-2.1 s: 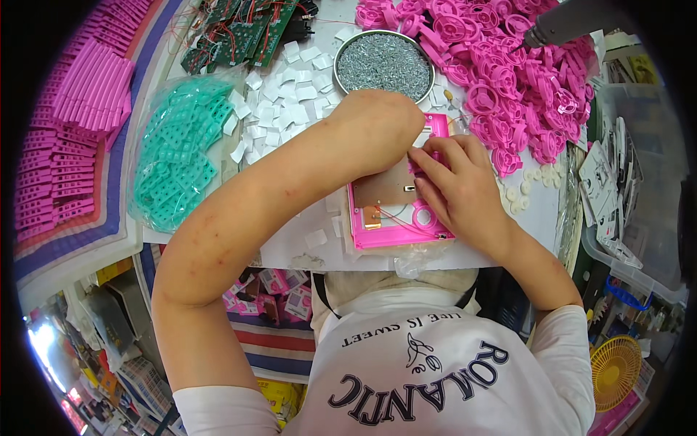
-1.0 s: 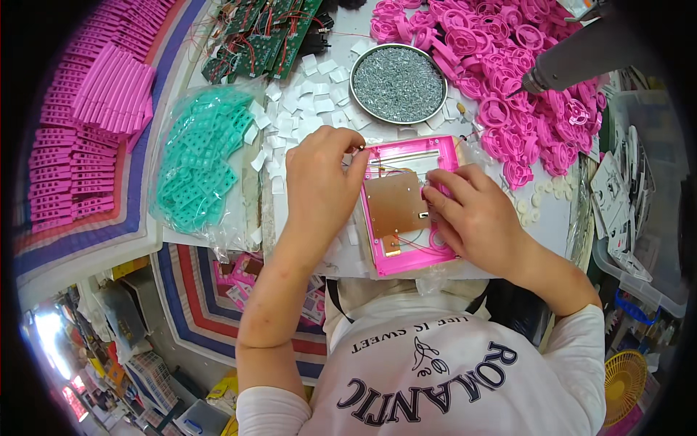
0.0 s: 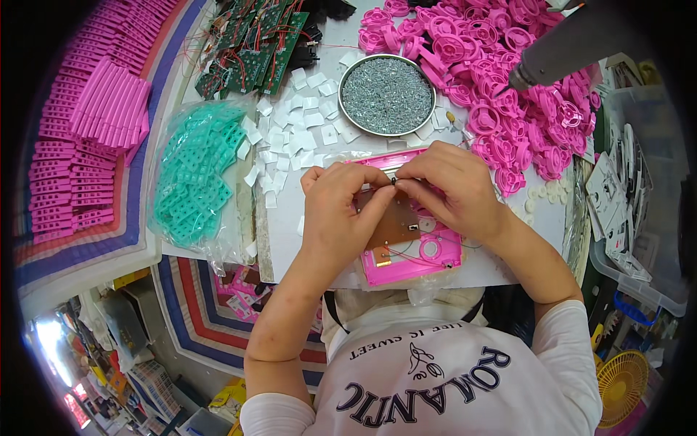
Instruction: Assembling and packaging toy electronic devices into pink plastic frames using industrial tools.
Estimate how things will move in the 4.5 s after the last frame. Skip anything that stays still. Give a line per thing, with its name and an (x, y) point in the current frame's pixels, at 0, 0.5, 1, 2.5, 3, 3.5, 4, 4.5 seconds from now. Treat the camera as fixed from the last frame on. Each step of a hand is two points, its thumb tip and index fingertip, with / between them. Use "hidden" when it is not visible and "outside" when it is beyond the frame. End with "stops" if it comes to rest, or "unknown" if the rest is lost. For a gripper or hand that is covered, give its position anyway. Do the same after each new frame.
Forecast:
black plastic roller module: hidden hidden hidden hidden hidden hidden (436, 209) (405, 204)
small metal clip: (393, 180) (400, 195) (403, 198) hidden hidden hidden hidden hidden
bunch of black plastic modules: hidden hidden hidden outside (389, 20) (387, 19) stops
left hand: (386, 193)/(381, 184) (385, 199)/(388, 192) (391, 206)/(394, 195) (393, 205)/(390, 194) (386, 192)/(382, 186) (384, 191)/(382, 186) (369, 183)/(364, 179) (367, 183)/(367, 179)
right hand: (403, 189)/(404, 173) (428, 222)/(408, 183) (436, 226)/(409, 181) outside outside outside (440, 228)/(427, 198) (433, 232)/(425, 195)

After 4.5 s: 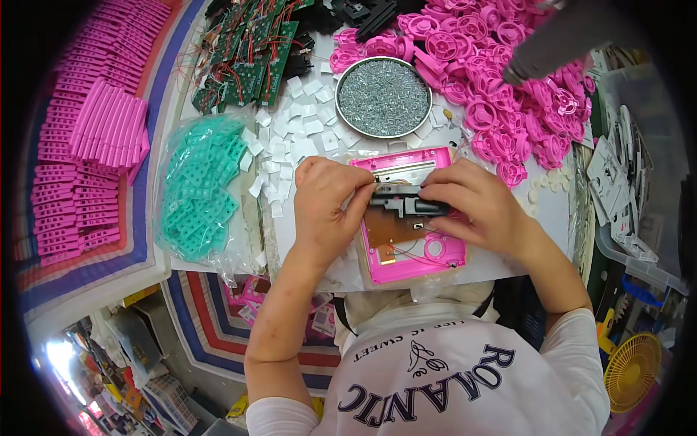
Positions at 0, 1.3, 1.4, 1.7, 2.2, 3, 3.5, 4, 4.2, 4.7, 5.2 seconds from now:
black plastic roller module: (408, 204) (406, 219) (407, 219) (417, 218) (407, 218) (403, 219) (405, 212) (414, 207) (410, 209) stops
grey electric screwdriver: (559, 41) (559, 41) (559, 41) (559, 41) (559, 41) (529, 29) (512, 23) (591, 174) (583, 189) (593, 178) (590, 176)
left hand: (370, 186)/(369, 182) (380, 205)/(383, 197) (382, 205)/(384, 197) (393, 226)/(384, 211) (381, 227)/(382, 212) (383, 112)/(376, 106) (391, 102)/(376, 102) (415, 229)/(415, 222) (414, 235)/(411, 226) (386, 206)/(382, 190) (388, 207)/(378, 197)
right hand: (438, 229)/(428, 193) (436, 223)/(415, 191) (436, 223)/(415, 190) (434, 225)/(413, 198) (435, 232)/(409, 211) (442, 224)/(413, 190) outside (575, 220)/(553, 111) (537, 262)/(523, 167) (540, 236)/(525, 151) (540, 214)/(521, 127)

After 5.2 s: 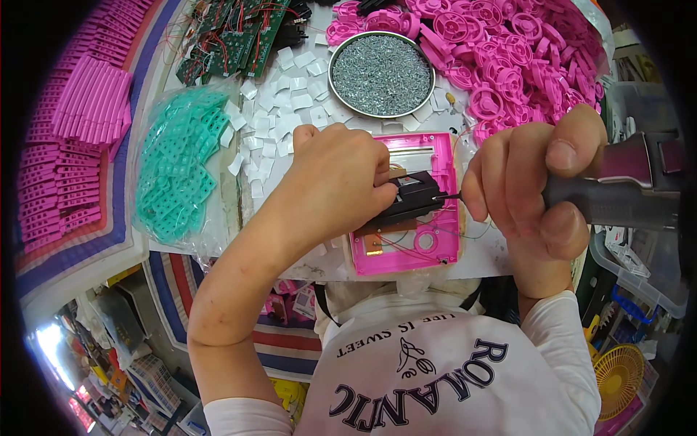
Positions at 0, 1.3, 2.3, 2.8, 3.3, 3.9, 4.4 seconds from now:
pink toy frame with brown circuit board: (403, 204) (403, 204) (403, 204) (402, 204) (392, 211) (392, 211) (414, 195)
black plastic roller module: (401, 199) (398, 205) (403, 160) (392, 152) stops
grey electric screwdriver: (604, 187) (563, 270) (594, 20) (594, 20) (594, 20) (580, 48) (621, 193)
left hand: (379, 193)/(370, 181) (395, 230)/(380, 194) (389, 223)/(349, 170) (390, 216)/(371, 159) (378, 94)/(373, 84) (400, 74)/(379, 76) (428, 202)/(424, 194)
right hand: (573, 234)/(562, 124) (390, 281)/(417, 222) (416, 174)/(415, 154) (427, 166)/(415, 142) unknown

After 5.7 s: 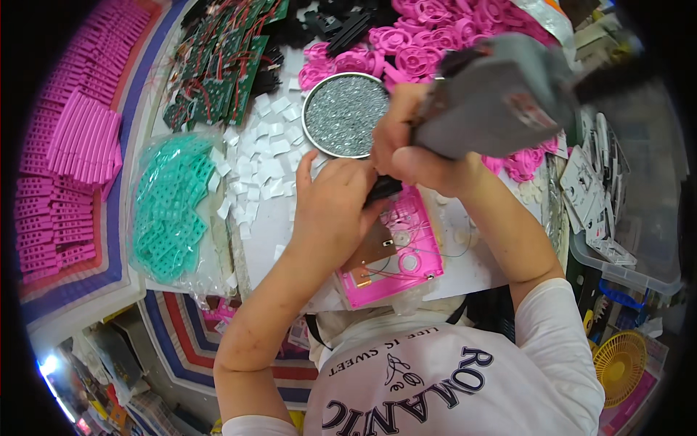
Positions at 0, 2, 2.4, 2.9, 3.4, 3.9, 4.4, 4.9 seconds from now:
grey electric screwdriver: (485, 104) (540, 57) stops
pink toy frame with keypad holes: hidden hidden hidden hidden (44, 135) (394, 276) (376, 230) (358, 218)
left hand: (380, 203)/(378, 175) (396, 298)/(392, 256) (222, 217)/(224, 177) (63, 145)/(56, 144) (60, 186)/(45, 172) (347, 290)/(291, 224) (338, 248)/(297, 191) (335, 244)/(311, 192)
right hand: (385, 157)/(397, 134) (417, 231)/(411, 214) (421, 255)/(416, 238) (421, 254)/(418, 239) (414, 278)/(412, 241) (452, 283)/(427, 249) (600, 182)/(602, 171) (426, 223)/(437, 178)

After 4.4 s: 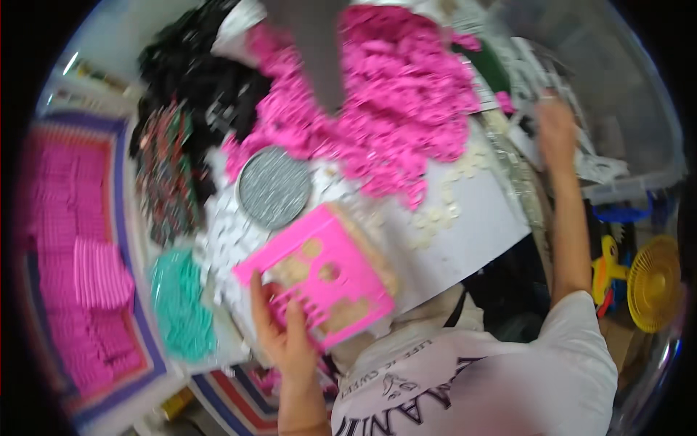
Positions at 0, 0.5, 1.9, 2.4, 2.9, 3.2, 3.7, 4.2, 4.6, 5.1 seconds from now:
pink toy frame with keypad holes: (316, 278) (293, 276) (284, 263) (292, 266) (294, 267) (296, 266) (292, 282) (290, 293) (290, 294) (313, 288)
white printed faceplate: hidden (326, 267) (289, 284) (295, 284) (299, 283) (298, 283) (299, 304) (293, 307) (286, 307) (303, 316)
left hand: (290, 303)/(245, 274) (283, 302)/(254, 271) (315, 302)/(220, 275) (323, 300)/(236, 274) (318, 294)/(235, 273) (306, 295)/(234, 273) (255, 294)/(227, 273) (255, 300)/(216, 282) (305, 332)/(231, 322) (311, 355)/(248, 313)
right hand: (535, 108)/(533, 95) (340, 259)/(336, 217) (320, 269)/(299, 247) (322, 274)/(304, 254) (321, 274)/(305, 253) (320, 288)/(300, 238) (322, 306)/(297, 266) (327, 307)/(305, 265) (329, 311)/(312, 267) (345, 297)/(323, 268)

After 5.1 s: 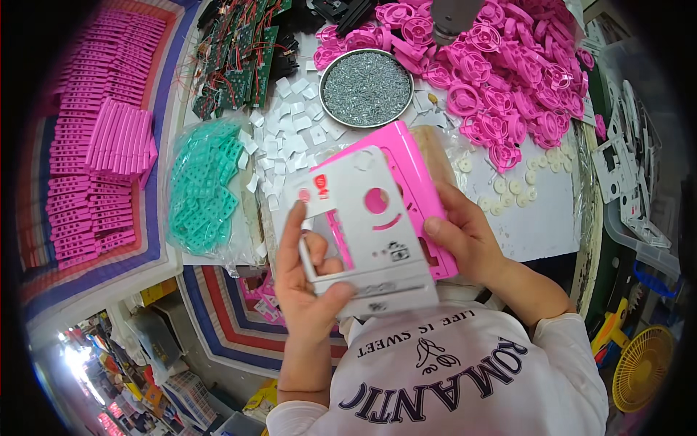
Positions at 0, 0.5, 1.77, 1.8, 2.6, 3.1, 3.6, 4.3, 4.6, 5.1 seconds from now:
pink toy frame with keypad holes: (387, 205) (388, 216) (377, 209) (377, 208) (391, 193) (413, 234) (406, 181) (396, 200) (406, 193) (417, 186)
white printed faceplate: (363, 232) (362, 237) (373, 226) (373, 225) (387, 205) (408, 260) (391, 196) (393, 207) (405, 194) (415, 187)
left hand: (355, 280)/(294, 207) (360, 277)/(306, 213) (309, 200)/(326, 187) (310, 195)/(329, 182) (320, 223)/(345, 217) (335, 234)/(337, 226) (344, 247)/(337, 223) (353, 268)/(355, 243) (423, 288)/(421, 244) (434, 277)/(439, 232)
right hand: (422, 229)/(404, 188) (416, 238)/(393, 201) (428, 290)/(419, 189) (429, 288)/(420, 188) (439, 262)/(443, 175) (458, 224)/(443, 187) (456, 198)/(448, 164) (456, 247)/(436, 219) (466, 243)/(443, 216) (514, 183)/(506, 172)

